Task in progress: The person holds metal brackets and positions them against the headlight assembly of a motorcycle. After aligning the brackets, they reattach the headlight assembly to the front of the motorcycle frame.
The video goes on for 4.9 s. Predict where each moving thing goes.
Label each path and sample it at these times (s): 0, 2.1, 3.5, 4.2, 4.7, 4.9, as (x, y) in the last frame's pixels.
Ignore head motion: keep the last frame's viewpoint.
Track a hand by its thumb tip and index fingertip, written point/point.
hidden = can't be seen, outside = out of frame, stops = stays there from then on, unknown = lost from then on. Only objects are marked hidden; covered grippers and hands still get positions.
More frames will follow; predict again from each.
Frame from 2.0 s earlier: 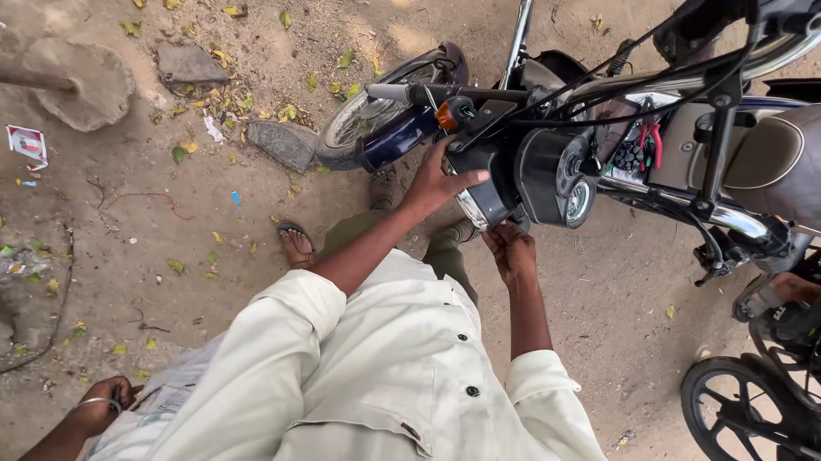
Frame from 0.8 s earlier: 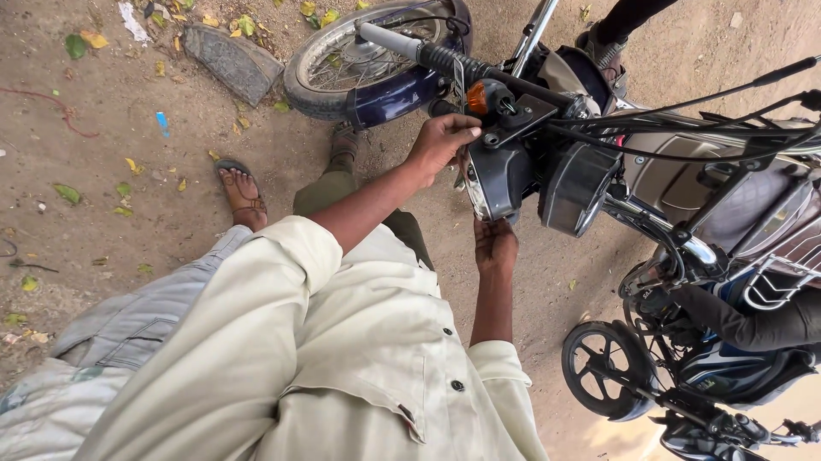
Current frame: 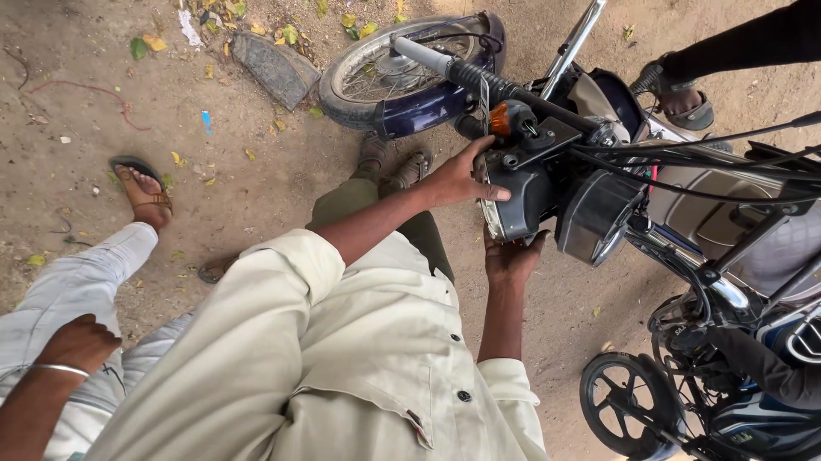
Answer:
black headlight assembly with chrome rim: (516, 199) hidden (415, 150) (415, 150) (415, 150) (425, 136)
brass-coloured metal bracket with hole: hidden hidden (264, 203) (298, 135) (329, 64) (372, 32)
left hand: (505, 199)/(490, 137) outside (238, 179)/(264, 197) (288, 171)/(302, 164) (352, 84)/(355, 79) (390, 50)/(386, 51)
right hand: (548, 233)/(524, 209) (242, 177)/(245, 180) (228, 252)/(260, 247) (310, 175)/(326, 164) (415, 168)/(399, 170) (453, 156)/(431, 142)

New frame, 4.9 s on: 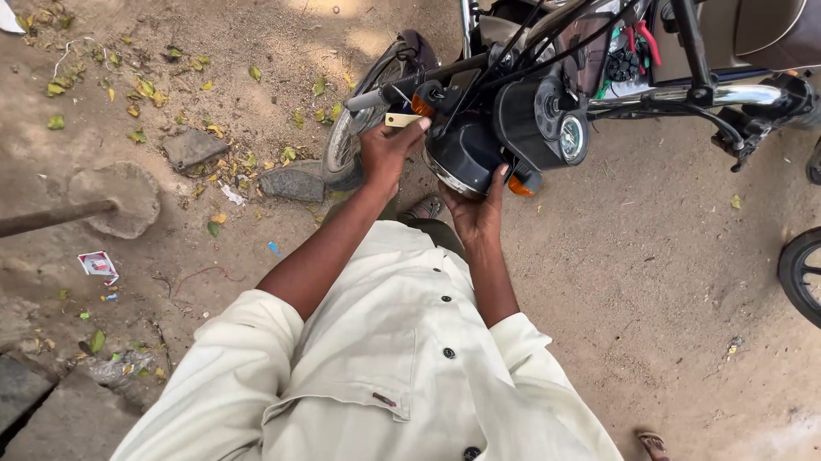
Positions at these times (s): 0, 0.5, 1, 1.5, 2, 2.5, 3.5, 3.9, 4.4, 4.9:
brass-coloured metal bracket with hole: (403, 120) (402, 99) (405, 95) (411, 96) (421, 99) (424, 109) stops
left hand: (422, 126)/(417, 126) (418, 105)/(418, 109) (425, 107)/(422, 105) (427, 109)/(425, 103) (437, 112)/(429, 109) (434, 126)/(430, 119) (420, 122)/(428, 107) (418, 123)/(424, 110) (422, 121)/(432, 109) (424, 120)/(434, 102)
right hand: (503, 173)/(476, 166) (506, 151)/(473, 160) (513, 148)/(472, 161) (509, 142)/(470, 154) (507, 144)/(473, 154) stops

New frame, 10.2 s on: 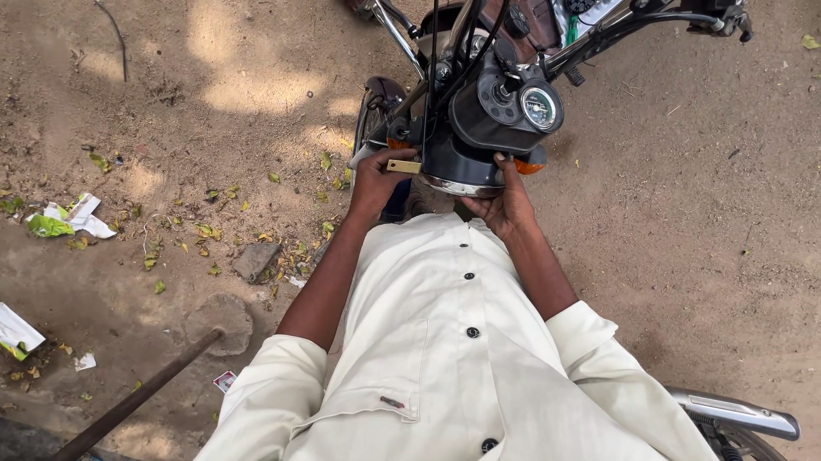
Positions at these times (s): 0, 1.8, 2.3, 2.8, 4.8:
black headlight assembly with chrome rim: (462, 168) (424, 181) (422, 168) (417, 179) (489, 294)
brass-coloured metal bracket with hole: (403, 166) hidden (360, 162) (353, 173) (372, 172)
right hand: (498, 155)/(483, 167) (461, 171)/(439, 183) (467, 167)/(444, 173) (457, 172)/(435, 178) unknown

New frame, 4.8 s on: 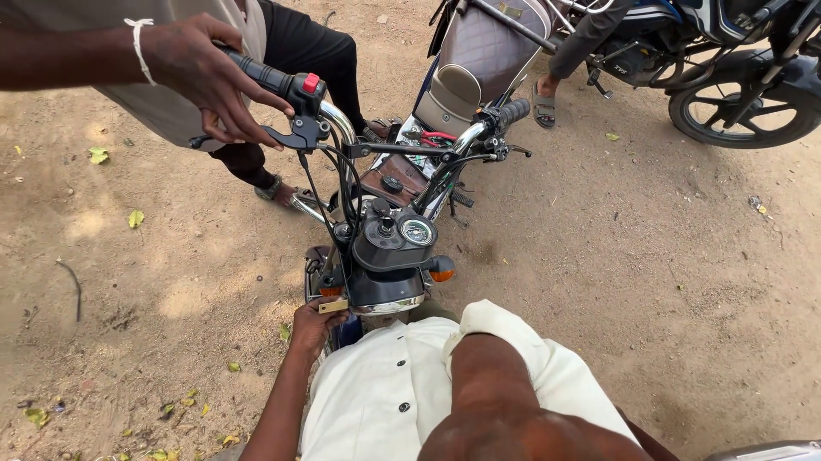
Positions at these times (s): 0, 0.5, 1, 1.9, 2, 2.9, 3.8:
black headlight assembly with chrome rim: (386, 292) (386, 292) (386, 292) (399, 290) (396, 288) (372, 282) (368, 293)
brass-coloured metal bracket with hole: (332, 306) (358, 314) (359, 315) (357, 308) (358, 308) (357, 301) (368, 305)
left hand: (336, 301)/(340, 297) (362, 310)/(365, 307) (360, 308)/(363, 303) (361, 307)/(361, 295) (362, 307)/(362, 295) (363, 308)/(361, 302) (368, 312)/(367, 308)

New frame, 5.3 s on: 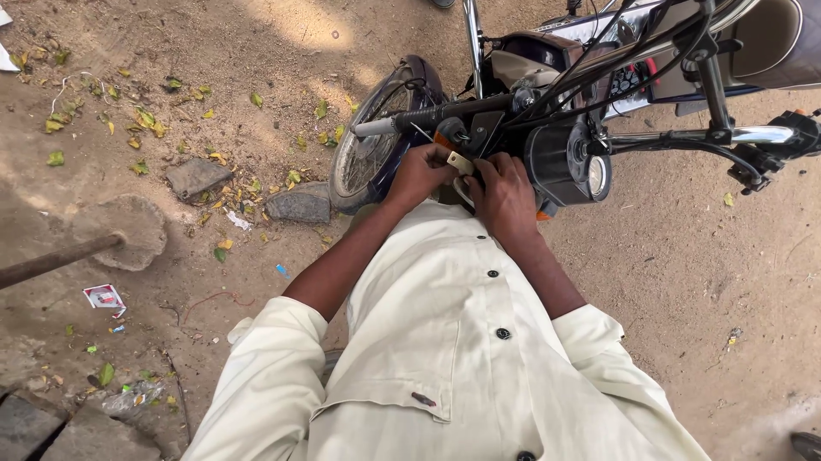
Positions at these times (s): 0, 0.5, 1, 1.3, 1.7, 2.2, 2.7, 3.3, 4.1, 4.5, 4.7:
black headlight assembly with chrome rim: (490, 172) (491, 184) (485, 200) (486, 202) (485, 201) (491, 203) (490, 206) (490, 208) (487, 209) (483, 210) (492, 210)
brass-coloured metal bracket with hole: (459, 163) (460, 162) (448, 168) (447, 171) (442, 171) (452, 171) (453, 176) (451, 178) (442, 179) (436, 170) (432, 168)
left hand: (458, 173)/(459, 163) (454, 177)/(459, 164) (450, 180)/(453, 170) (448, 186)/(456, 171) (442, 181)/(448, 171) (457, 191)/(465, 170) (461, 197)/(468, 175) (461, 198)/(466, 181) (453, 194)/(455, 179) (444, 184)/(448, 170) (445, 184)/(447, 172)
right hand: (470, 180)/(479, 161) (506, 206)/(512, 198) (532, 212)/(516, 208) (532, 214)/(518, 206) (529, 216)/(516, 210) (529, 218)/(519, 210) (527, 219)/(515, 212) (526, 220)/(514, 213) (527, 220)/(513, 213) (523, 219)/(515, 212) (525, 223)/(536, 219)

